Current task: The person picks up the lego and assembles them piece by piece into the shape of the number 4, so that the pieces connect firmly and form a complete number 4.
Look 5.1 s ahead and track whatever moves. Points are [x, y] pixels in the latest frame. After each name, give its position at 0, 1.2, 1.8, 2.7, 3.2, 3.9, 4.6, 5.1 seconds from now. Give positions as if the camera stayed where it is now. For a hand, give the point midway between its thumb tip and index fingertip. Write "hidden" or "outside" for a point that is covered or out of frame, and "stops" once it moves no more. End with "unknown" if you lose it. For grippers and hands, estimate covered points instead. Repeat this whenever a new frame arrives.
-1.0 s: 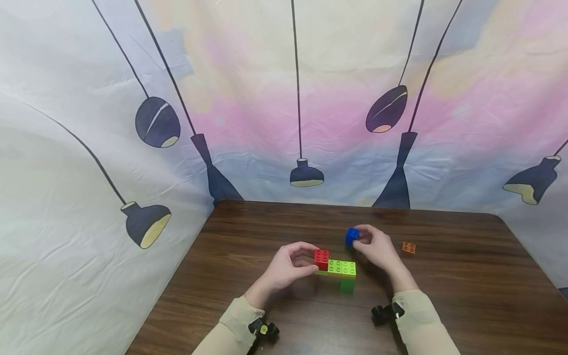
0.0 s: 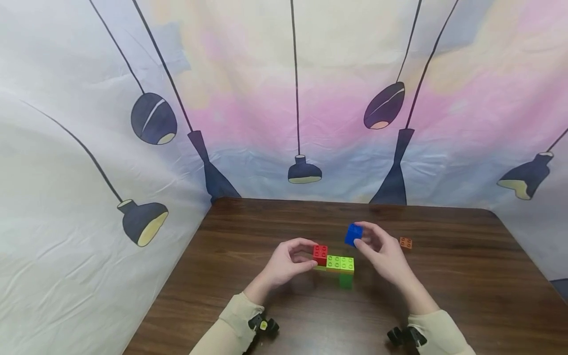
dark blue lego brick: [353, 235] [350, 258] stops
right hand: [349, 234] [344, 259] [343, 261] stops

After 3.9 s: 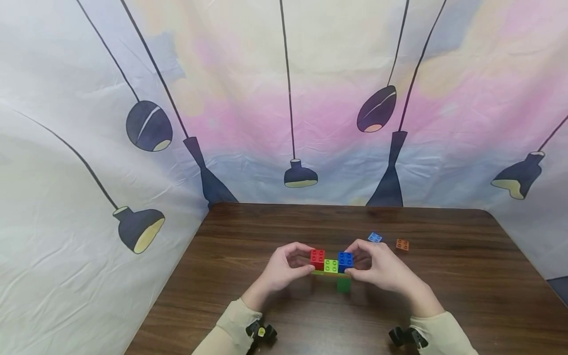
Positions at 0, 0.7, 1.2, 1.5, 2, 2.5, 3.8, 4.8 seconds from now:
right hand: [339, 266] [340, 266] [340, 267] [340, 267] [341, 267] [340, 266] [387, 240] [396, 247]

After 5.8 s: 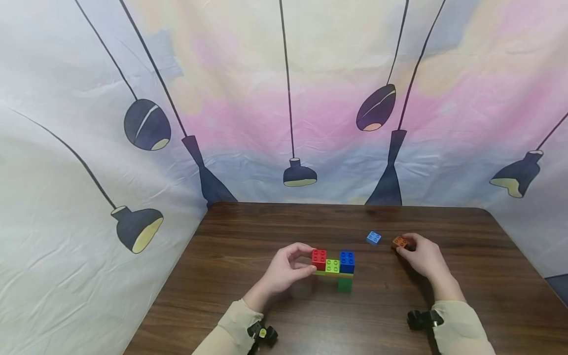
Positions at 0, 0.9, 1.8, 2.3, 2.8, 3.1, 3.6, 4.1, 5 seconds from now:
orange lego brick: [399, 243] [370, 227] [320, 251] stops
right hand: [396, 244] [364, 229] [313, 254] [314, 255] [313, 256] [313, 256] [313, 258] [314, 260] [333, 241]

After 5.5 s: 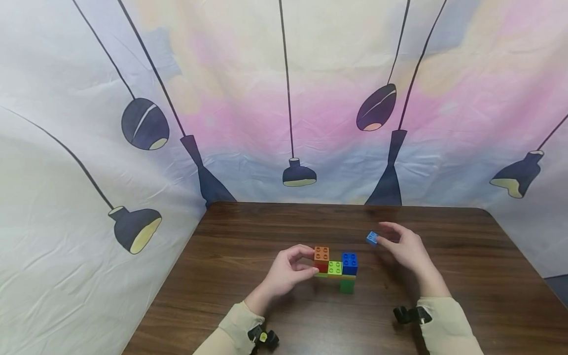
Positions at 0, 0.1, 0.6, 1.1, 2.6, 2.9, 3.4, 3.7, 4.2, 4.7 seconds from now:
light blue lego brick: [372, 238] [372, 238] [374, 238] [373, 243] [365, 243] [361, 250] [359, 256] [355, 256] stops
right hand: [372, 232] [375, 235] [369, 240] [366, 244] [357, 247] [354, 253] [351, 259] [347, 260] stops

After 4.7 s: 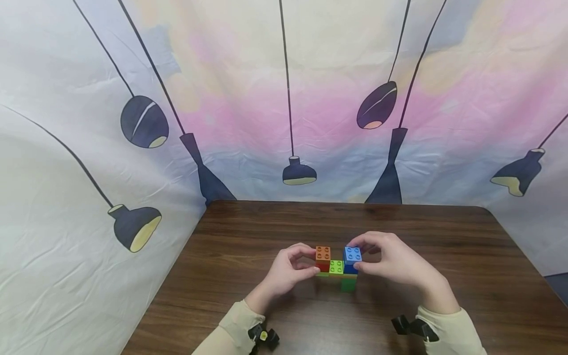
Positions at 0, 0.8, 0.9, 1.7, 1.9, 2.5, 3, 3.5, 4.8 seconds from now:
red, lime and green lego assembly: [336, 268] [336, 268] [337, 268] [337, 268] [337, 269] [337, 268] [336, 268] [334, 264] [324, 261]
dark blue lego brick: [351, 268] [351, 268] [351, 268] [350, 268] [351, 269] [351, 269] [351, 268] [348, 259] [334, 250]
orange lego brick: [323, 253] [323, 253] [323, 253] [323, 253] [324, 254] [322, 253] [323, 253] [320, 243] [312, 240]
light blue lego brick: [353, 254] [353, 254] [353, 254] [352, 254] [352, 255] [352, 255] [351, 254] [348, 244] [333, 241]
right hand: [345, 259] [345, 259] [345, 259] [345, 259] [345, 259] [346, 265] [347, 269] [341, 264] [331, 256]

